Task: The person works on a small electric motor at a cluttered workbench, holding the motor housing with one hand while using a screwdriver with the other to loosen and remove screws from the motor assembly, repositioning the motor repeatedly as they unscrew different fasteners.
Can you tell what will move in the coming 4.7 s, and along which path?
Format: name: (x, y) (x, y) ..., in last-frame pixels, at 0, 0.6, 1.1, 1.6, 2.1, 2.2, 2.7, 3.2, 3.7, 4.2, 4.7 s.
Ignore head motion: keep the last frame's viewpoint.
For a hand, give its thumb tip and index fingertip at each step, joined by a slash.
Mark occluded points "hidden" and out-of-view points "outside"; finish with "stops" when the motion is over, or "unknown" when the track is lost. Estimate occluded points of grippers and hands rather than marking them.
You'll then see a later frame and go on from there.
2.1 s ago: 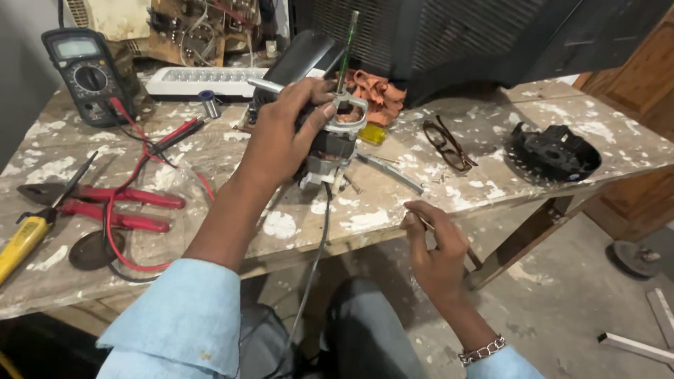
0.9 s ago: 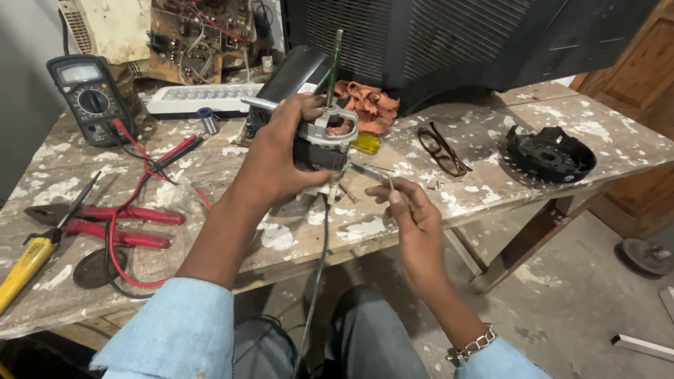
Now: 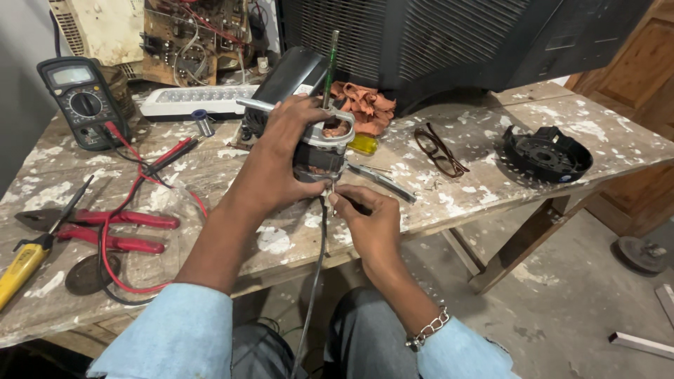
small electric motor with shaft: (320, 152) (326, 153) (334, 151) (332, 148) (311, 153) (309, 150) (315, 153) (307, 156) (300, 152) (304, 157) (305, 159)
long thin metal screw: (333, 192) (339, 189) (344, 187) (344, 187) (326, 192) (323, 191) (329, 192) (321, 190) stops
left hand: (327, 187)/(326, 116) (332, 189)/(333, 119) (332, 193)/(340, 114) (332, 198)/(333, 108) (322, 204)/(306, 109) (316, 201)/(301, 107) (326, 202)/(310, 110) (318, 205)/(303, 113) (312, 204)/(301, 107) (319, 208)/(306, 112) (318, 212)/(309, 116)
right hand: (331, 198)/(333, 191) (336, 198)/(338, 191) (344, 193)/(345, 188) (346, 186)/(354, 184) (328, 186)/(338, 184) (326, 185)/(338, 184) (333, 185)/(347, 187) (320, 197)/(326, 194) (320, 193)/(324, 187) (322, 196)/(316, 192) (316, 199)/(320, 194)

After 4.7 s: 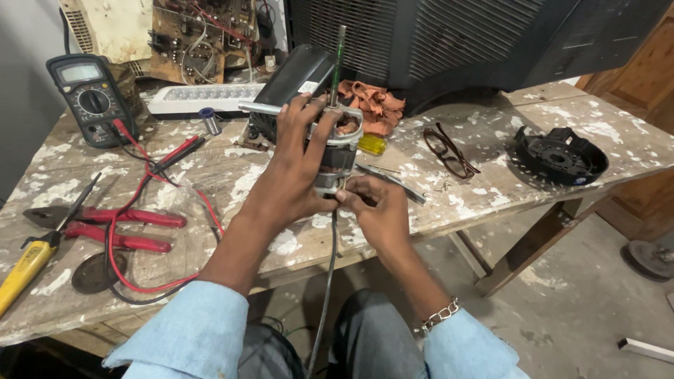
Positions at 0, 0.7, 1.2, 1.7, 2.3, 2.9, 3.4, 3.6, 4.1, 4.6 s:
small electric motor with shaft: (333, 154) (331, 149) (331, 151) (335, 153) (337, 154) (342, 154) (313, 155) (313, 151) (307, 138) (313, 125)
long thin metal screw: (343, 185) (343, 181) (342, 183) (345, 184) (346, 183) (352, 181) (332, 186) (332, 182) (330, 173) (345, 152)
left hand: (342, 206)/(339, 112) (342, 202)/(340, 105) (341, 204)/(338, 105) (346, 205)/(343, 108) (346, 203)/(343, 110) (350, 203)/(348, 111) (323, 203)/(310, 107) (309, 202)/(305, 95) (304, 193)/(293, 87) (318, 173)/(304, 67)
right hand: (338, 194)/(342, 190) (339, 193)/(345, 188) (338, 195)/(344, 186) (341, 195)/(347, 189) (343, 191)/(347, 191) (345, 186)/(350, 183) (315, 196)/(360, 132) (304, 192)/(348, 112) (309, 190)/(341, 100) (314, 178)/(341, 92)

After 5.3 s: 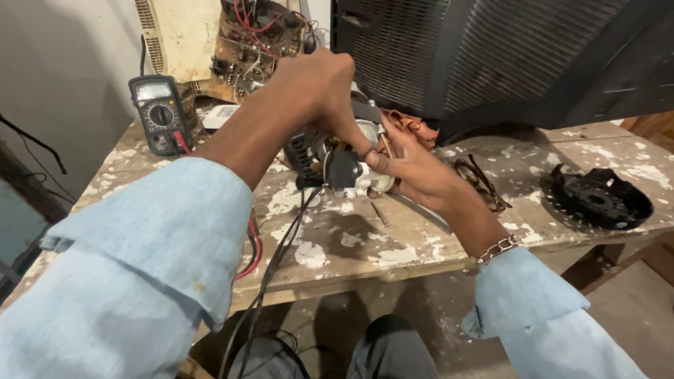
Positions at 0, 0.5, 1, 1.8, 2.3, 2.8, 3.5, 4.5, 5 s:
small electric motor with shaft: (342, 132) (331, 146) (298, 148) (288, 173) (283, 176) (277, 180) (287, 183) stops
long thin metal screw: (386, 145) (351, 139) (322, 134) (304, 167) (297, 172) (291, 176) (307, 179) stops
yellow-handled screwdriver: (403, 167) (403, 167) (403, 167) (403, 167) (403, 167) (359, 179) (387, 160) (343, 242) (343, 241)
left hand: (359, 157)/(324, 107) (336, 176)/(304, 128) (307, 156)/(275, 135) (296, 192)/(263, 153) (289, 197)/(252, 152) (285, 198)/(248, 160) (297, 201)/(264, 165) stops
right hand: (371, 156)/(367, 109) (363, 162)/(357, 136) (342, 156)/(334, 143) (330, 172)/(329, 162) (411, 194)/(414, 181) (361, 189)/(372, 180) (414, 163)/(425, 149) (359, 256)/(357, 234) (361, 255)/(356, 232)

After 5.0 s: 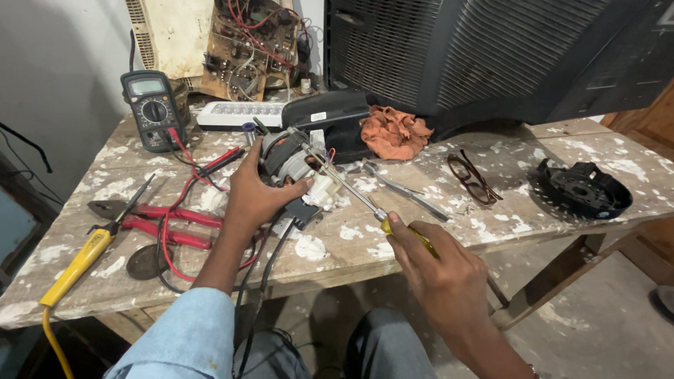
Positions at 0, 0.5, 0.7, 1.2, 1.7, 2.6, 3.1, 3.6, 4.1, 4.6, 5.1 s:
yellow-handled screwdriver: (390, 224) (387, 220) (387, 215) (376, 232) (385, 219) (382, 219) (387, 219) (382, 210) (383, 214) (385, 217) (388, 210)
left hand: (308, 185)/(260, 139) (305, 185)/(261, 134) (310, 185)/(267, 130) (325, 186)/(286, 128) (325, 184)/(288, 130) (332, 193)/(291, 129) (334, 192)/(324, 152) (330, 187)/(306, 139) (328, 184)/(304, 141) (327, 186)/(313, 145) (328, 182)/(310, 144)
right hand: (396, 246)/(392, 215) (399, 252)/(397, 215) (404, 249)/(397, 220) (380, 263)/(391, 237) (414, 254)/(390, 221) (386, 240)/(402, 222) (395, 236)/(398, 217) (409, 242)/(389, 213) (396, 242)/(396, 218) (393, 244)/(399, 224) (395, 231)/(404, 214)

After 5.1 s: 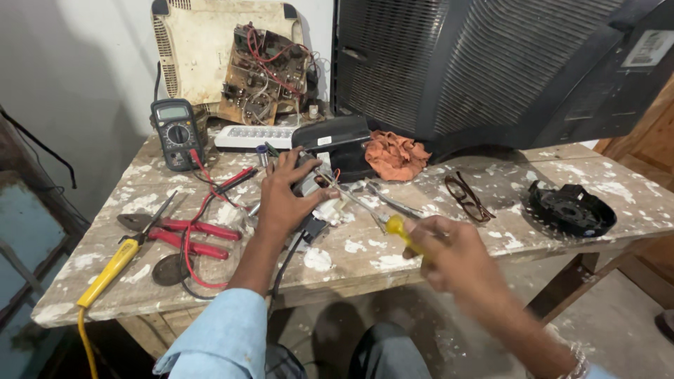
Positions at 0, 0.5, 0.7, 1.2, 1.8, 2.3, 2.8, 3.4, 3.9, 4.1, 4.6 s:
small electric motor with shaft: (306, 181) (305, 182) (305, 181) (302, 180) (293, 187) (297, 189) (296, 182) (298, 181) stops
yellow-handled screwdriver: (394, 224) (386, 223) (385, 236) (374, 226) (366, 226) (375, 229) (376, 232) (383, 230) (386, 228) (392, 223) (383, 228)
left hand: (336, 197)/(319, 161) (334, 198)/(319, 162) (333, 197)/(319, 162) (328, 195)/(314, 161) (326, 198)/(330, 180) (322, 197)/(334, 187) (325, 206)/(300, 142) (329, 204)/(300, 148) stops
right hand: (401, 245)/(410, 229) (401, 252)/(398, 224) (400, 246)/(399, 252) (382, 261)/(380, 232) (371, 236)/(383, 233) (392, 270)/(391, 240) (391, 260)/(406, 237) (398, 243)/(403, 248) (413, 261)/(414, 237) (417, 235)/(426, 232) (409, 248)/(418, 238)

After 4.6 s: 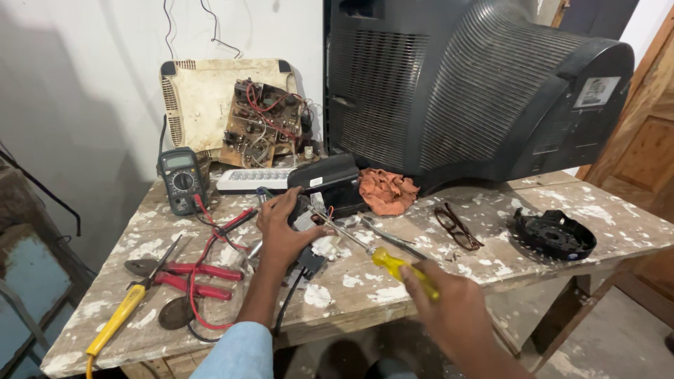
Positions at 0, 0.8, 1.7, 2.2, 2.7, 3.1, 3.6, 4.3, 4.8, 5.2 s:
yellow-handled screwdriver: (380, 257) (380, 261) (380, 260) (375, 253) (374, 254) (375, 254) (376, 256) (370, 257) (366, 258) (371, 250)
left hand: (333, 237)/(298, 189) (353, 257)/(369, 242) (368, 256)/(386, 256) (361, 251)/(376, 241) (362, 254)/(375, 239) (365, 251)/(374, 236) (365, 249)/(373, 233) (356, 248)/(365, 234) (349, 248)/(362, 233) (355, 245)/(364, 230)
right hand: (406, 276)/(415, 265) (405, 299)/(415, 264) (407, 300)/(421, 273) (408, 288)/(424, 266) (409, 291)/(429, 273) (411, 292)/(431, 273) (407, 291)/(424, 264) (399, 299)/(416, 269) (403, 290)/(416, 279) (404, 284)/(417, 272)

